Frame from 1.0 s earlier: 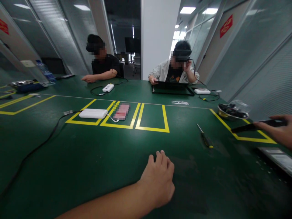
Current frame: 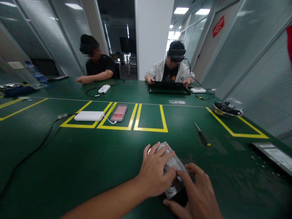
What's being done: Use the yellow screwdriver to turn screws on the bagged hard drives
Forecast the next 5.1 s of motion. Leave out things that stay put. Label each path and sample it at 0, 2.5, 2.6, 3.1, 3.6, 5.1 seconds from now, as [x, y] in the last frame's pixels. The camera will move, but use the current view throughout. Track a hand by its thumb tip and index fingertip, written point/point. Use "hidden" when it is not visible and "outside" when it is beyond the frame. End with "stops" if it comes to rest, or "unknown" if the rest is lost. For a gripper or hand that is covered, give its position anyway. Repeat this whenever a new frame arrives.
bagged hard drive with white label: [171, 170] [170, 165] [170, 166] [169, 168] [166, 169] [164, 167]
left hand: [176, 167]/[177, 153] [177, 175]/[180, 156] [177, 176]/[180, 157] [174, 179]/[180, 160] [171, 168]/[172, 159] [152, 140]/[151, 143]
right hand: [170, 195]/[177, 172] [260, 158]/[259, 165] [260, 160]/[260, 167] [194, 144]/[195, 149] [175, 151]/[176, 156] [190, 142]/[191, 147]

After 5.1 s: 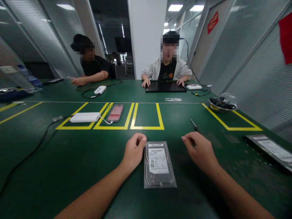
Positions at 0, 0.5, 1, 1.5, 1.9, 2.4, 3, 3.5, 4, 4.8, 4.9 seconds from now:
yellow and black screwdriver: [196, 128] [198, 129] [192, 128] [167, 146] [164, 150] [163, 151] [163, 151] [163, 150] [163, 150] [154, 118] [152, 119]
right hand: [184, 137]/[185, 142] [198, 135]/[200, 131] [186, 131]/[188, 125] [164, 160]/[160, 148] [162, 175]/[157, 156] stops

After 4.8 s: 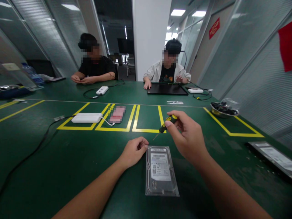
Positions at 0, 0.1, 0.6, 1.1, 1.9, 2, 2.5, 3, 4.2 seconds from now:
yellow and black screwdriver: [166, 125] [163, 127] [158, 129] [157, 130] [152, 131] stops
left hand: [147, 146]/[148, 146] [147, 146]/[148, 146] [146, 146]/[148, 147] [146, 146]/[147, 147] [145, 147]/[146, 147] [146, 147]/[146, 147] [146, 147]/[146, 148] [150, 150]/[148, 147] [151, 151]/[146, 147]
right hand: [168, 122]/[167, 116] [165, 121]/[163, 117] [160, 123]/[159, 119] [159, 124]/[158, 121] [153, 124]/[152, 118] [153, 125]/[153, 122] [151, 126]/[149, 123] stops

